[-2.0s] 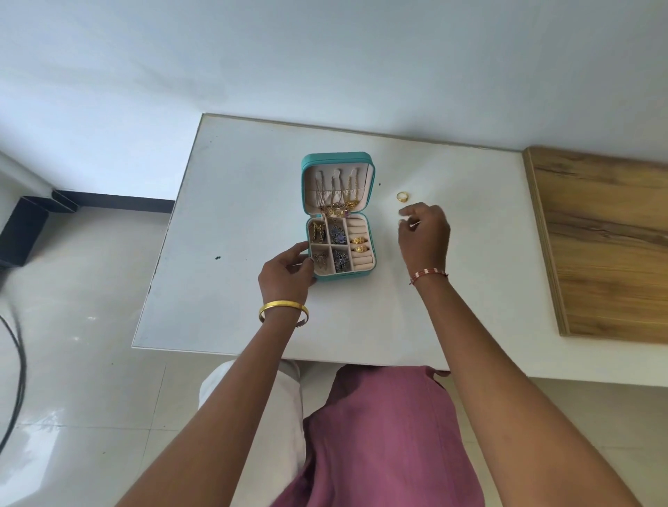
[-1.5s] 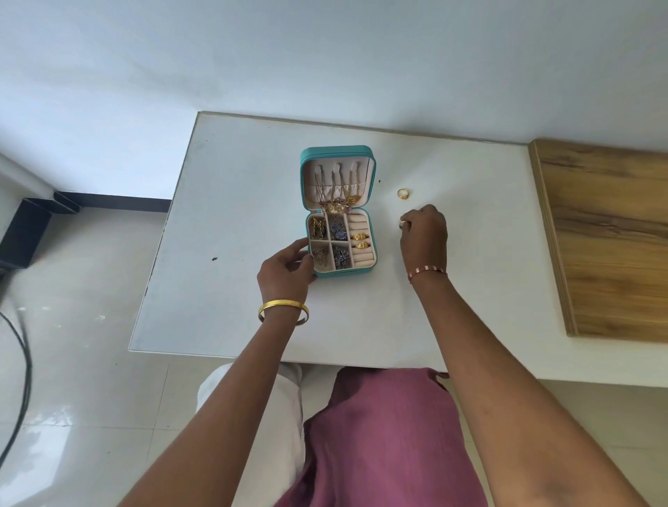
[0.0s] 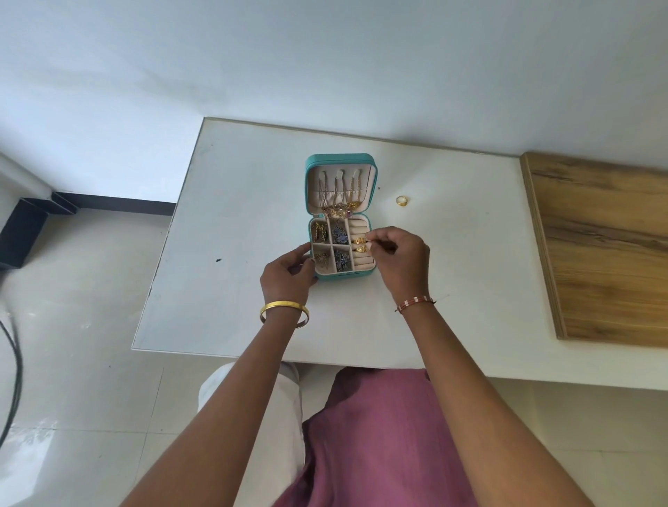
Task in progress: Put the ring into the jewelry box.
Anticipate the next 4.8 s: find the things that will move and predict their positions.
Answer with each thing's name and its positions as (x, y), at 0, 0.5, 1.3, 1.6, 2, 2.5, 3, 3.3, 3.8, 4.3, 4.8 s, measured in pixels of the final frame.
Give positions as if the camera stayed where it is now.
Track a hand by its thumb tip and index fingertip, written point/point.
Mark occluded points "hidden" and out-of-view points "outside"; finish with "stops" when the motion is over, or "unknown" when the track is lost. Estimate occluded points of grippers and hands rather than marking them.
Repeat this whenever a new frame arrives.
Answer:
gold ring: (368, 244) (359, 256) (364, 276) (366, 283) stops
gold ring: (403, 201) (403, 201) (403, 201) (403, 201) (403, 208) (404, 217) (390, 243) (379, 270) (367, 291) stops
left hand: (310, 262)/(309, 245) (309, 262)/(308, 245) (311, 262)/(310, 246) (311, 261)/(309, 245) (316, 251)/(317, 235) (318, 249)/(318, 234) (314, 273)/(315, 256) (313, 284)/(314, 267) stops
right hand: (375, 244)/(368, 235) (367, 256)/(356, 246) (370, 270)/(365, 259) (410, 234)/(403, 222) (403, 206)/(399, 199) (405, 222)/(401, 222) (392, 240)/(390, 244) (381, 271)/(376, 270) (375, 288)/(365, 290) (370, 287)/(365, 287) (369, 289)/(372, 288)

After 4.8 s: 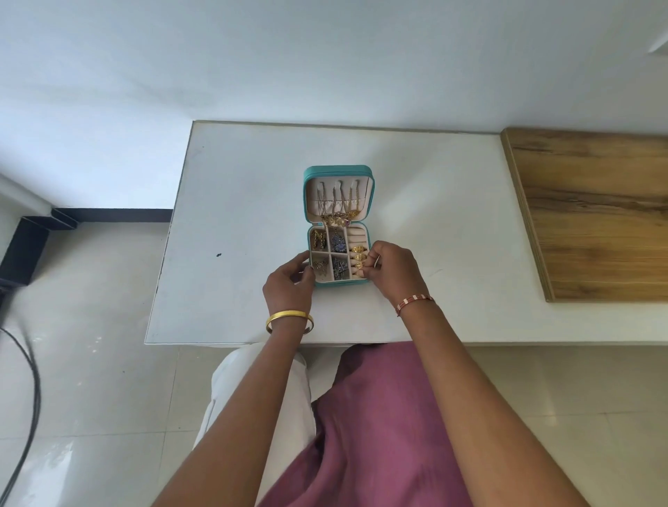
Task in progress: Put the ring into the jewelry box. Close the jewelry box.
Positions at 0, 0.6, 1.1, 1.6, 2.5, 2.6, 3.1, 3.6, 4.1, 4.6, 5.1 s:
teal jewelry box: (338, 234) (338, 234) (338, 234) (339, 231) (344, 253) stops
left hand: (310, 269)/(310, 254) (312, 270)/(310, 255) (311, 269)/(311, 253) (309, 270)/(310, 253) (311, 273)/(309, 266) (312, 273)/(310, 266) (308, 277)/(310, 269) (320, 273)/(312, 265) (299, 246)/(311, 221) (301, 230)/(316, 226) (302, 234)/(310, 231)
right hand: (364, 270)/(367, 268) (369, 264)/(375, 262) (371, 204)/(368, 199) (366, 198)/(362, 221) (376, 255)/(375, 229) (376, 260)/(374, 233) (365, 265)/(373, 236) (364, 264)/(377, 233) (357, 261)/(370, 236) stops

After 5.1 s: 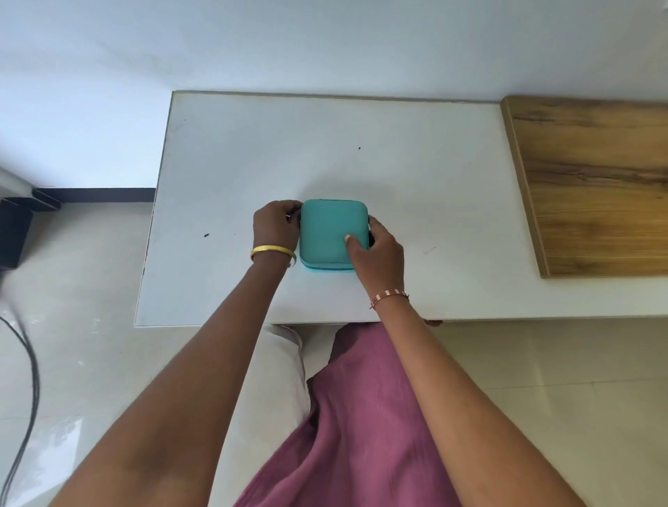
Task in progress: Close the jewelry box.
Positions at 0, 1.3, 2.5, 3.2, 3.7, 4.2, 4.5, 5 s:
teal jewelry box: (334, 234) (333, 237) (335, 238) (339, 240) (337, 237) (310, 235) (272, 205) (232, 151)
left hand: (293, 212)/(302, 209) (323, 279)/(326, 280) (324, 253)/(302, 228) (323, 254)/(305, 227) (321, 252)/(303, 229) (289, 248)/(275, 232) (254, 219)/(241, 206) (213, 162)/(201, 154)
right hand: (351, 235)/(360, 215) (354, 232)/(361, 239) (373, 269)/(367, 273) (371, 211)/(369, 209) (371, 218)/(373, 211) (328, 243)/(337, 224) (289, 213)/(303, 194) (247, 155)/(263, 142)

